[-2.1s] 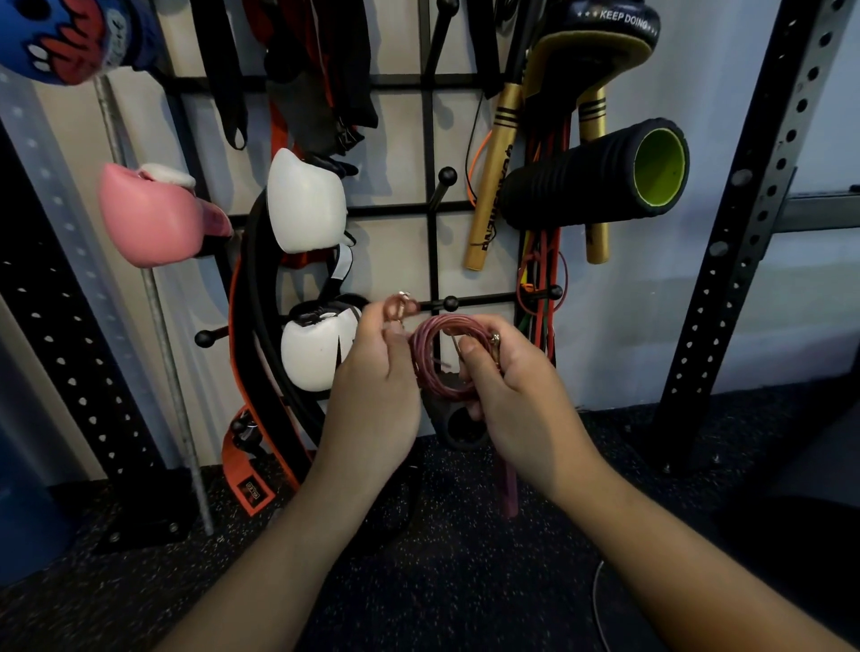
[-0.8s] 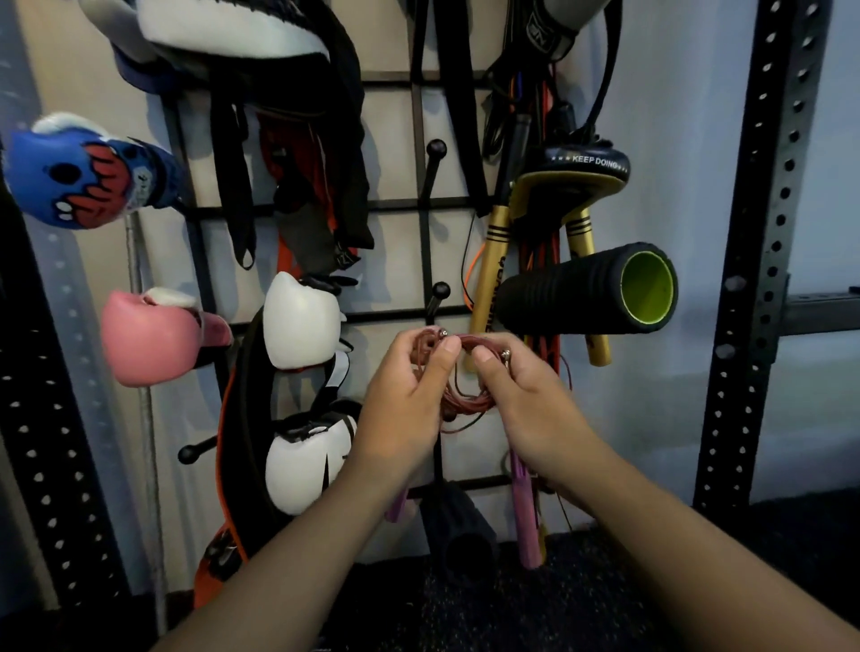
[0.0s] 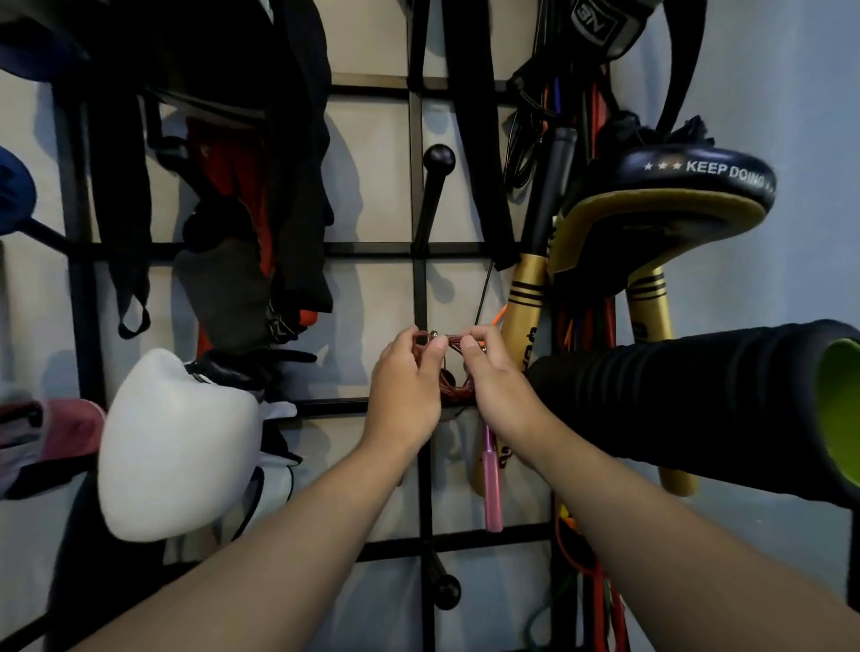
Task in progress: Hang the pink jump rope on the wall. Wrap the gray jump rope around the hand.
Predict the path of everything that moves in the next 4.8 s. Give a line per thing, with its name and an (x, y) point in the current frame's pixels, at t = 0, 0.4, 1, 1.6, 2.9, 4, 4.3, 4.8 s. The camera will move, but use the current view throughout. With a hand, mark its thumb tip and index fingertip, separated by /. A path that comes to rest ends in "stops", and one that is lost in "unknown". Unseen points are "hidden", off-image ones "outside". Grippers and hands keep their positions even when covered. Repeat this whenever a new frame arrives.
pink jump rope: (454, 376) (445, 392) (438, 406) (426, 410) (424, 419) stops
left hand: (440, 334)/(434, 333) (427, 352)/(407, 336) (416, 369)/(417, 359) (410, 386)/(413, 386) (460, 379)/(472, 333) unknown
right hand: (469, 331)/(455, 336) (459, 352)/(444, 356) (457, 374)/(439, 381) (451, 389)/(452, 392) (536, 344)/(514, 339) unknown

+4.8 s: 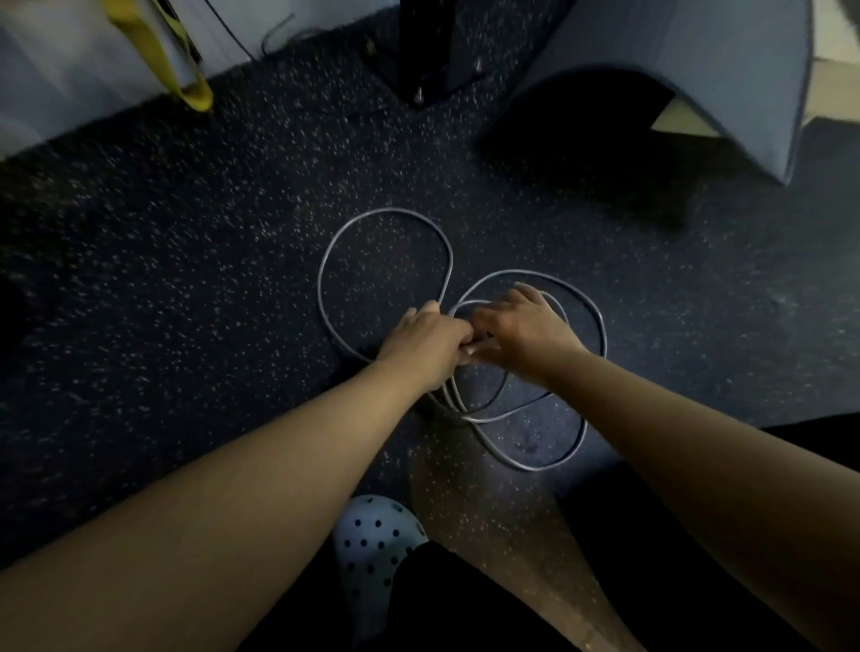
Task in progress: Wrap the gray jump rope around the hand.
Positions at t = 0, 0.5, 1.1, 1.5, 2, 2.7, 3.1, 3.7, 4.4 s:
left hand: (473, 349)/(464, 344) (378, 218)/(381, 209) unknown
right hand: (469, 352)/(477, 333) (403, 191)/(418, 134) unknown

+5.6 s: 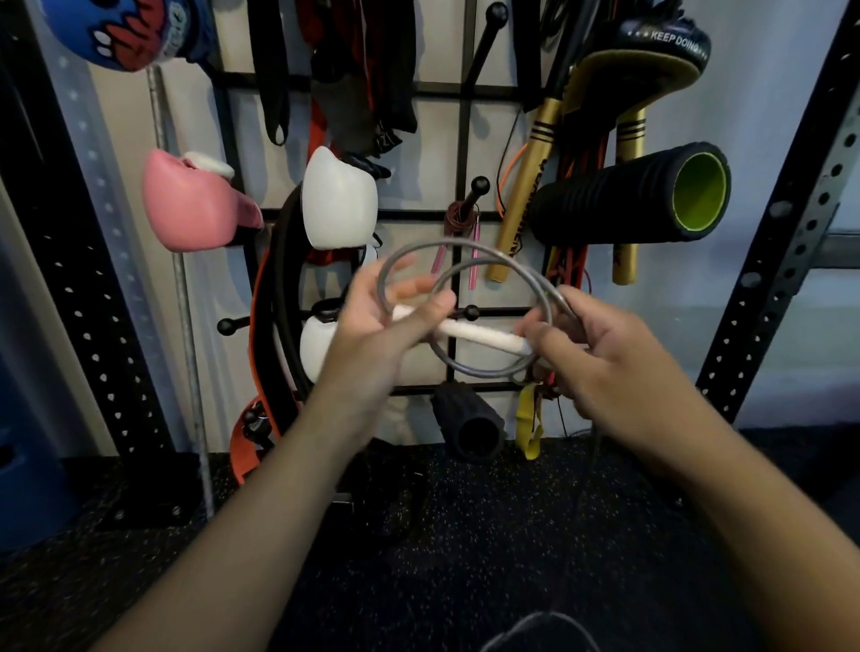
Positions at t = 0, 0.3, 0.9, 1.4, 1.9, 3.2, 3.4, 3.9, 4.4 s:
gray jump rope with white handle: (470, 316) (493, 385) (438, 422) (457, 319) (476, 424) (466, 308) (478, 320) (470, 437) (443, 460)
left hand: (459, 295)/(426, 258) (517, 434)/(508, 363) (476, 360)/(490, 371) (417, 269)/(450, 288) (525, 400)/(497, 380) (442, 296)/(476, 316) (466, 322)/(453, 316) (513, 479)/(497, 403) (487, 431)/(486, 427)
right hand: (528, 326)/(519, 344) (494, 394)/(503, 402) (517, 354)/(506, 347) (515, 319)/(473, 360) (507, 336)/(511, 389) (499, 339)/(488, 360) (517, 337)/(500, 360) (472, 435)/(482, 417) (488, 390)/(469, 344)

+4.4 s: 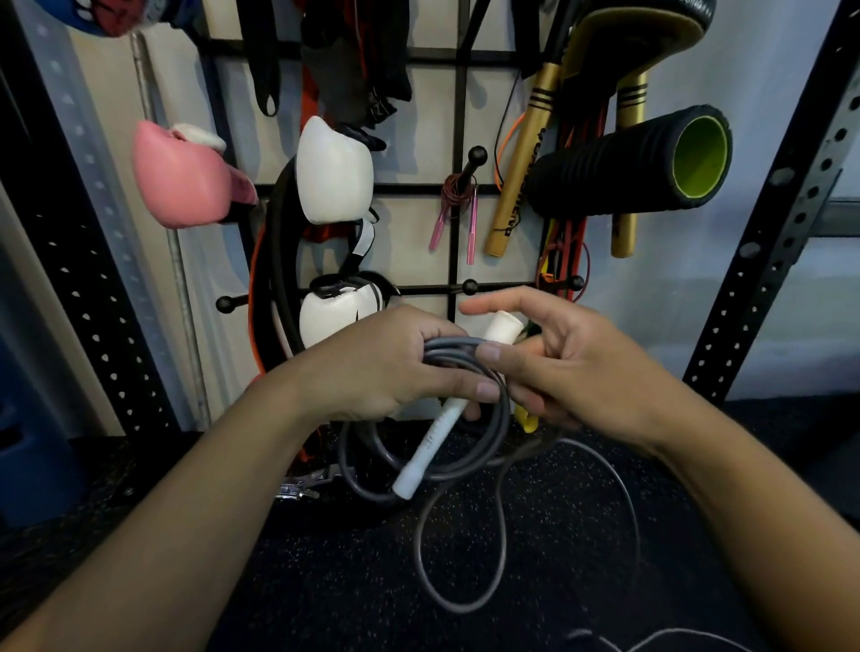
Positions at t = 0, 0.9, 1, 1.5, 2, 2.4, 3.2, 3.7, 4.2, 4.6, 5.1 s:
gray jump rope with white handle: (443, 419) (439, 305) (442, 307) (446, 384) (437, 352) (397, 270) (390, 273) (464, 299) (476, 435) (438, 404) (431, 335)
left hand: (486, 391)/(485, 389) (385, 255)/(421, 276) (397, 261)/(430, 284) (487, 392)/(482, 331) (457, 290)/(457, 315) (357, 202)/(372, 251) (305, 232)/(356, 268) (449, 286)/(443, 284) (513, 463)/(517, 379) (483, 356)/(480, 356) (410, 258)/(420, 292)
right hand: (486, 350)/(467, 307) (498, 296)/(456, 333) (494, 291)/(459, 333) (463, 341)/(467, 374) (505, 332)/(473, 344) (555, 276)/(501, 295) (438, 348)/(417, 342) (486, 318)/(474, 341) (467, 410)/(480, 408) (481, 316)/(478, 343) (527, 290)/(511, 336)

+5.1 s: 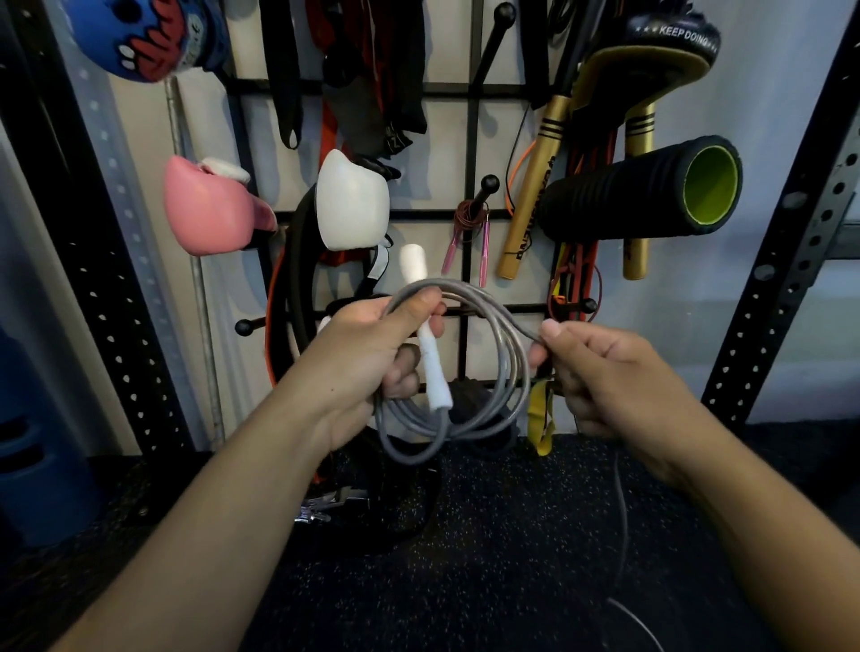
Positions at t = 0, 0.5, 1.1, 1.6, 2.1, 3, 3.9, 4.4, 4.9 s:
gray jump rope with white handle: (450, 366) (469, 329) (486, 432) (500, 436) (463, 308) (507, 415) (463, 474) (477, 335) (468, 341)
left hand: (430, 291)/(439, 323) (423, 305)/(443, 330) (521, 440)/(525, 368) (529, 388)/(524, 376) (408, 280)/(436, 316) (526, 467)/(540, 341) (517, 479)/(512, 450) (456, 289)/(472, 307) (439, 293)/(450, 304)
right hand: (545, 322)/(530, 367) (497, 336)/(475, 371) (490, 393)/(503, 433) (525, 333)/(536, 402) (542, 330)/(459, 356) (507, 420)/(516, 424) (473, 425)/(518, 398) (608, 283)/(523, 371) (468, 356)/(472, 377)

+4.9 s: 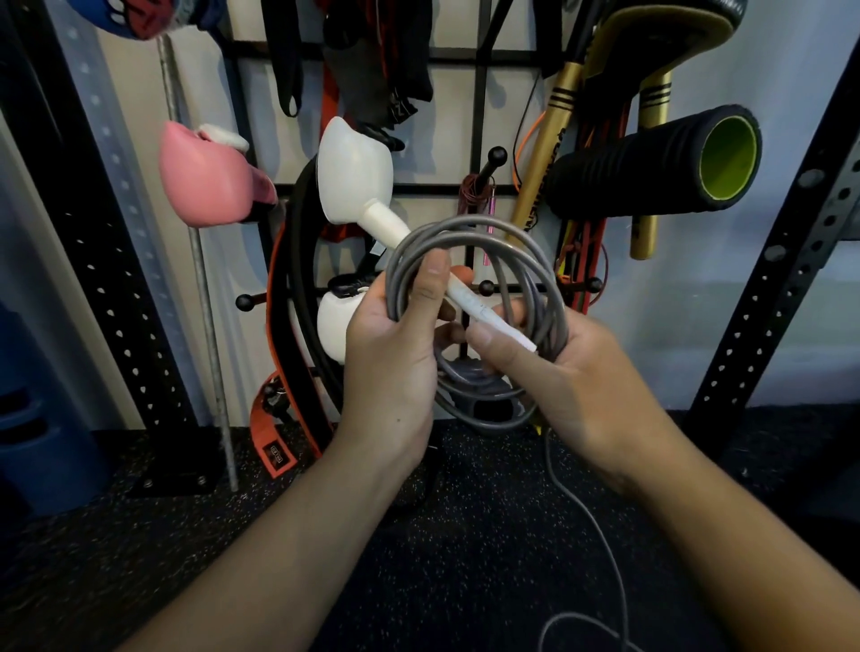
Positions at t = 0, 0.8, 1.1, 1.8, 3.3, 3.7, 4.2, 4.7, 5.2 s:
gray jump rope with white handle: (477, 312) (497, 424) (499, 420) (484, 292) (503, 429) (485, 438) (490, 345) (509, 401) (490, 437)
left hand: (448, 261)/(457, 275) (533, 404)/(506, 392) (524, 368)/(520, 369) (447, 276)/(494, 301) (532, 469)/(525, 385) (516, 426)/(512, 398) (475, 296)/(470, 316) (524, 396)/(487, 260) (524, 429)/(520, 421)
right hand: (477, 326)/(481, 348) (508, 345)/(523, 411) (539, 293)/(543, 378) (501, 336)/(476, 333) (490, 409)/(523, 404) (566, 305)/(563, 355) (514, 311)/(484, 371) (501, 356)/(519, 402) (481, 378)/(499, 361)

